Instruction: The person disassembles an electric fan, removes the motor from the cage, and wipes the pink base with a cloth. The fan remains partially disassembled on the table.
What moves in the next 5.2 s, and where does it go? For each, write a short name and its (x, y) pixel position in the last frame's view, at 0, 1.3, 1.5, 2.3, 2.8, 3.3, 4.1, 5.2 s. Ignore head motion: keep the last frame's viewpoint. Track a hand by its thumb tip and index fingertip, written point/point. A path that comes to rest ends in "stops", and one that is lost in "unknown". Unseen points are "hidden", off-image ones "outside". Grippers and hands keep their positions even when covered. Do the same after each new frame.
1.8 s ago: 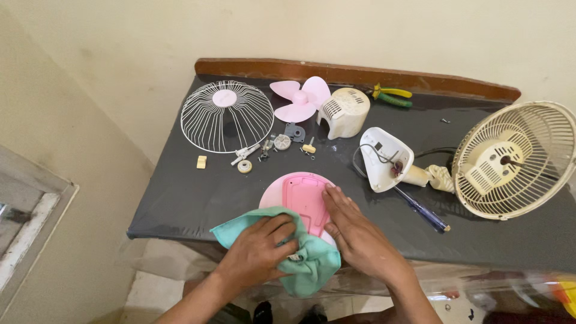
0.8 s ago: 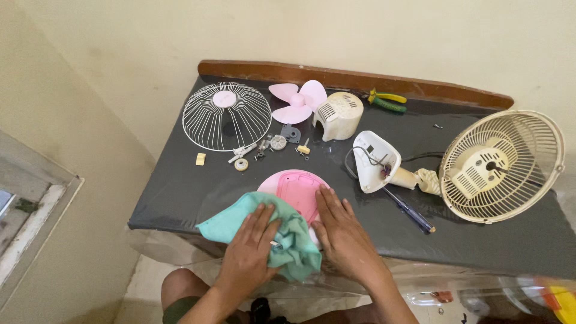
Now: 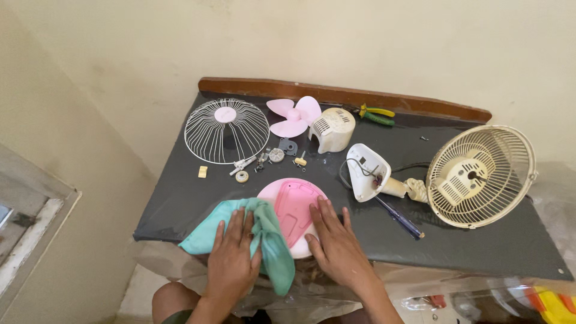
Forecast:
teal cleaning cloth: (243, 234) (221, 231) (222, 229) (213, 228) (213, 228) (213, 228) (213, 228) (279, 217)
round pink fan base: (293, 217) (316, 217) (319, 217) (318, 215) (322, 208) (321, 197) (313, 216) (315, 217)
left hand: (260, 245)/(248, 211) (273, 250)/(273, 218) (259, 223)/(262, 201) (275, 244)/(290, 221) (273, 209)/(290, 194) (282, 182)/(292, 162) (268, 199)/(268, 188) (281, 240)/(274, 224)
right hand: (309, 236)/(313, 205) (316, 262)/(318, 238) (319, 261)/(320, 239) (333, 254)/(342, 226) (363, 222)/(366, 206) (363, 185)/(366, 174) (343, 194)/(342, 186) (302, 245)/(318, 221)

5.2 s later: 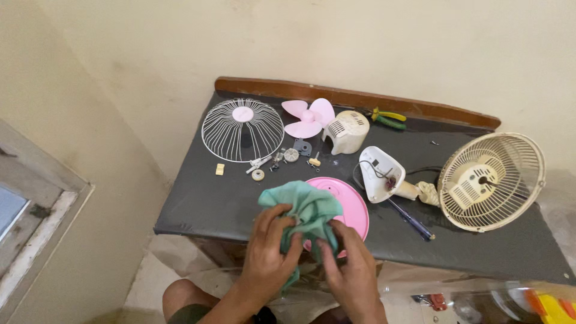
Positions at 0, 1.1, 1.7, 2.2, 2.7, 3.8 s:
teal cleaning cloth: (301, 216) (320, 208) (323, 205) (321, 202) (321, 209) (302, 213)
round pink fan base: (329, 217) (334, 207) (334, 206) (331, 205) (330, 202) (335, 206)
left hand: (298, 237)/(292, 222) (327, 233)/(331, 212) (330, 236)/(332, 211) (328, 237)/(325, 218) (329, 229)/(325, 215) (316, 244)/(308, 212)
right hand: (317, 242)/(332, 220) (329, 229)/(334, 207) (331, 235)/(337, 211) (329, 233)/(330, 207) (330, 227)/(333, 209) (317, 218)/(310, 202)

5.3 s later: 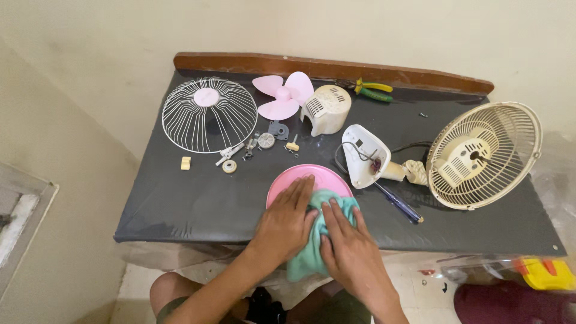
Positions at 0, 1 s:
right hand: (323, 237)/(326, 205) (320, 210)/(332, 192)

